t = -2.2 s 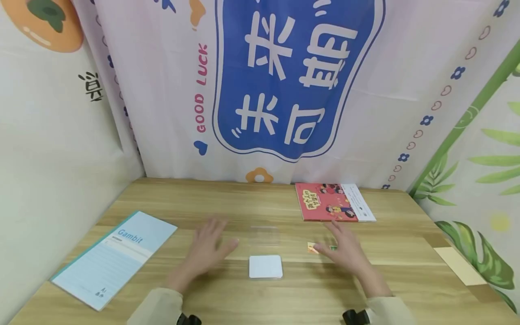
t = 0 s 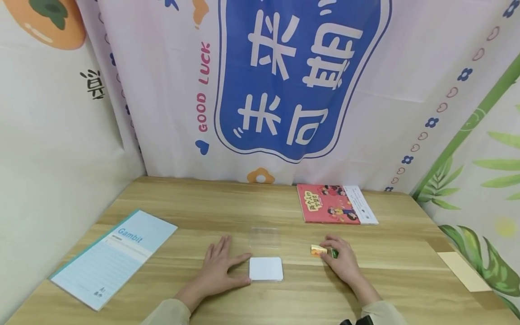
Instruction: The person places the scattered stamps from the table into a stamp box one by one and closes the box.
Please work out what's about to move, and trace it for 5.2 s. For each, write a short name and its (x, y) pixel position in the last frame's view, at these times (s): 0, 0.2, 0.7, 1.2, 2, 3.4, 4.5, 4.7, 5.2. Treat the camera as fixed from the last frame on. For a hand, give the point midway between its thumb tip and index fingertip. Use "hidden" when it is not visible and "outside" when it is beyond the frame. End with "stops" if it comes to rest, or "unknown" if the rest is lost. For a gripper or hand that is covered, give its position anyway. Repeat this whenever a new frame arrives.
orange and yellow stamp: (318, 250) (319, 250) (321, 251) (322, 245) (280, 246) (259, 269) stops
right hand: (313, 248) (314, 248) (316, 248) (317, 241) (277, 242) (255, 263) (261, 252) (275, 244) (322, 240)

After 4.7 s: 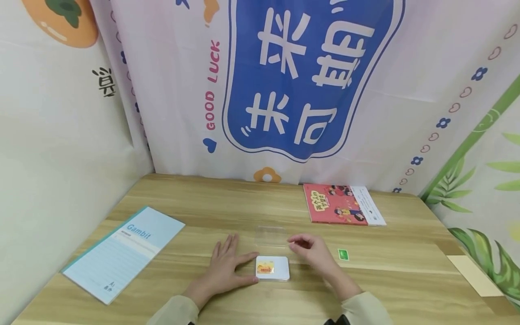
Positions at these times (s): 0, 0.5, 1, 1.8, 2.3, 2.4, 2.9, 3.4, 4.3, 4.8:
green stamp: (344, 255) (344, 255) (343, 255) (344, 254) (344, 254) (344, 254) (344, 254) (340, 254) (285, 261) (284, 265)
right hand: (282, 243) (329, 241) (338, 247) (335, 253) (336, 253) (336, 253) (336, 252) (331, 250) (277, 257) (274, 262)

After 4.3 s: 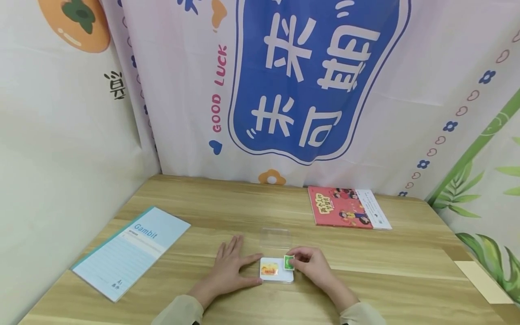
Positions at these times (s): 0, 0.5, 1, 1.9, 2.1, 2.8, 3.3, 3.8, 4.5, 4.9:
right hand: (281, 258) (279, 263) (278, 264) (275, 264) (275, 264) (275, 264) (278, 259) (285, 235) (282, 237) (280, 236)

